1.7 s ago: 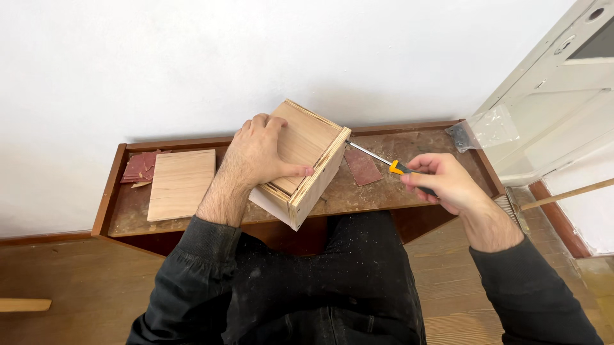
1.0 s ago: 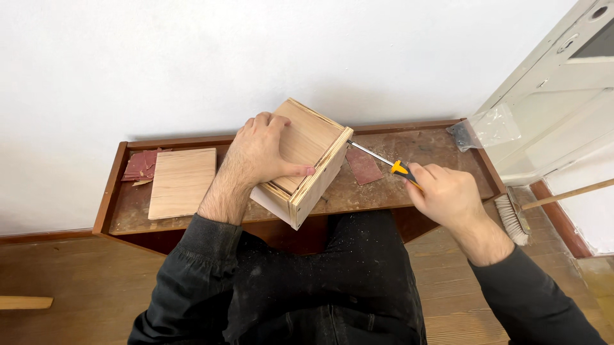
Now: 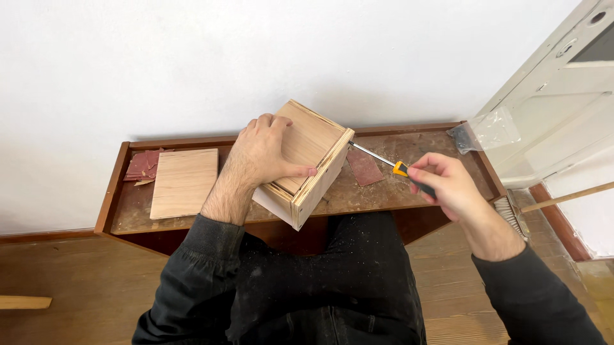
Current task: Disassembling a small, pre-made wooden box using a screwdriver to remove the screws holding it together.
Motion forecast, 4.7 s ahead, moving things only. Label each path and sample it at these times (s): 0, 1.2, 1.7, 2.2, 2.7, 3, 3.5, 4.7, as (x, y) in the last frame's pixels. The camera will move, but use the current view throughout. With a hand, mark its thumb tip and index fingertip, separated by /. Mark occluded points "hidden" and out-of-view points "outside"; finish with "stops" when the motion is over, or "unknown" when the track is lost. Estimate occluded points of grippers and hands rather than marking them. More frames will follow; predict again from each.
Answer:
yellow and black screwdriver: (399, 168) (400, 168) (397, 170) (398, 169) (401, 166) (398, 170) (405, 179) (383, 198)
right hand: (410, 172)/(411, 170) (411, 179)/(412, 168) (403, 197)/(409, 175) (404, 177)/(406, 178) (410, 176)/(412, 160) (406, 176)/(407, 177) (414, 199)/(414, 183) (394, 207)/(393, 199)

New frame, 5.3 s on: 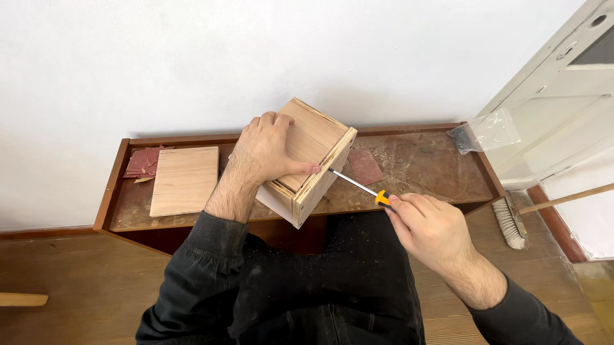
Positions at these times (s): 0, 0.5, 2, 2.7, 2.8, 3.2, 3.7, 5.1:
plywood box: (303, 162) (304, 163) (298, 162) (298, 158) (292, 157) (284, 160) stops
yellow and black screwdriver: (382, 197) (382, 199) (417, 207) (402, 208) (394, 212) (381, 221) (370, 222) (365, 223)
left hand: (319, 173)/(290, 124) (319, 173)/(290, 124) (243, 149)/(231, 171) (238, 151)/(242, 174) (234, 152)/(240, 175) (216, 159)/(226, 171) stops
right hand: (391, 209)/(392, 204) (392, 212)/(393, 203) (420, 220)/(426, 210) (403, 217)/(405, 210) (393, 221)/(398, 213) (389, 230)/(390, 219) (377, 231)/(379, 221) (377, 239)/(383, 226)

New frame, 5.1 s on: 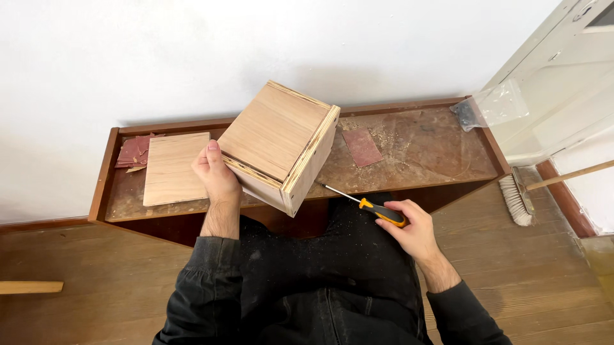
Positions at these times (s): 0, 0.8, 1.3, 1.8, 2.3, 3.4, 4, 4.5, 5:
plywood box: (280, 147) (282, 146) (282, 146) (282, 146) (282, 145) (282, 144) (281, 145) (298, 147) (309, 153)
yellow and black screwdriver: (365, 204) (365, 202) (366, 202) (367, 196) (367, 196) (366, 195) (368, 198) (399, 210) (425, 168)
left hand: (211, 144)/(221, 159) (212, 143)/(222, 158) (213, 144)/(221, 158) (214, 144)/(224, 157) (214, 144)/(224, 157) (215, 144)/(225, 156) (215, 144)/(226, 158) (227, 144)/(234, 167) (306, 172)/(277, 169)
right hand: (378, 220)/(384, 207) (394, 208)/(389, 203) (387, 219)/(392, 206) (393, 216)/(402, 201) (395, 208)/(403, 196) (401, 200)/(397, 225) (402, 204)/(395, 212) (439, 205)/(433, 205) (456, 189)/(460, 179)

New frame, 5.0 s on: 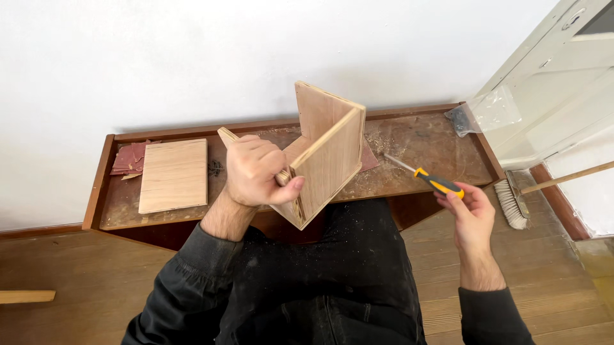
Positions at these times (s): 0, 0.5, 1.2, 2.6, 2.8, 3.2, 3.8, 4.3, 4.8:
plywood box: (305, 158) (301, 161) (295, 162) (303, 157) (305, 158) (321, 165) (310, 156) (302, 155) (291, 154)
yellow and black screwdriver: (420, 172) (414, 158) (406, 159) stops
left hand: (302, 177)/(274, 174) (307, 194)/(280, 184) (303, 219)/(275, 195) (294, 196)/(275, 174) (290, 198)/(281, 183) (283, 197)/(278, 198) (263, 164)/(263, 168) (301, 257)/(290, 165) (369, 219)/(351, 173)
right hand: (451, 193)/(455, 183) (431, 177)/(440, 164) (326, 187)/(324, 167) (335, 184)/(338, 147) (343, 179)/(352, 133) (374, 134)/(358, 128) (346, 187)/(367, 154) (318, 191)/(344, 171) (337, 190)/(339, 167)

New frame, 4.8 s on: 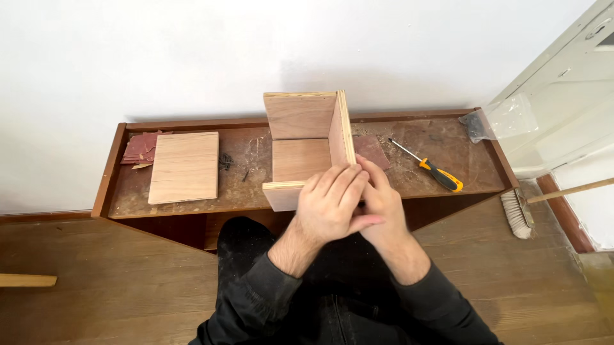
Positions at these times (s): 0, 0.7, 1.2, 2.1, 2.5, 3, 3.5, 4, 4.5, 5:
plywood box: (307, 153) (301, 149) (300, 149) (298, 150) (296, 150) (296, 150) (297, 149) (298, 149) (295, 158) (295, 158)
yellow and black screwdriver: (424, 163) (426, 150) (415, 140) (411, 137) (409, 141) (409, 139) (409, 144) (410, 141) (421, 157) (413, 162)
left hand: (385, 223)/(368, 175) (344, 179)/(339, 163) (347, 176)/(342, 171) (344, 175)/(341, 174) (343, 173)/(340, 175) (342, 173)/(339, 175) (343, 174)/(340, 175) (345, 175)/(341, 173) (214, 156)/(206, 146) (225, 180)/(151, 157)
right hand: (350, 191)/(354, 168) (432, 165)/(438, 151) (438, 150)/(445, 132) (448, 145)/(449, 130) (447, 151)/(449, 134) (443, 146)/(438, 134) (448, 133)/(438, 156) (444, 144)/(439, 140) (448, 164)/(451, 153) (437, 178)/(442, 165)

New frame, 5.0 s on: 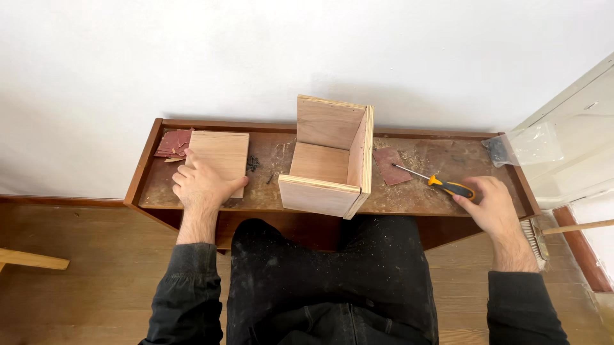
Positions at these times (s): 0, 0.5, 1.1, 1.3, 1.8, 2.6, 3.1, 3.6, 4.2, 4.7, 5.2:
yellow and black screwdriver: (434, 180) (448, 179) (448, 179) (448, 179) (448, 179) (448, 179) (448, 179) (448, 179) (437, 178) (449, 162) (437, 155)
square plywood panel: (216, 163) (241, 139) (313, 117) (309, 125) (314, 139) (320, 145) (324, 144) stops
left hand: (251, 181)/(184, 152) (263, 173)/(202, 134) (300, 108)/(292, 106) (297, 114)/(291, 111) (304, 129)/(296, 128) (310, 138)/(304, 138) (316, 138)/(307, 137) (312, 133)/(301, 133) (317, 136)/(304, 134) stops
right hand: (457, 198)/(463, 186) (421, 179)/(432, 170) (354, 166)/(354, 146) (393, 146)/(391, 138) (365, 174)/(377, 156) (366, 173)/(368, 155) (367, 173)/(370, 154) (365, 171)/(367, 153) (450, 198)/(456, 181) (466, 174)/(473, 158) (458, 165)/(465, 148)

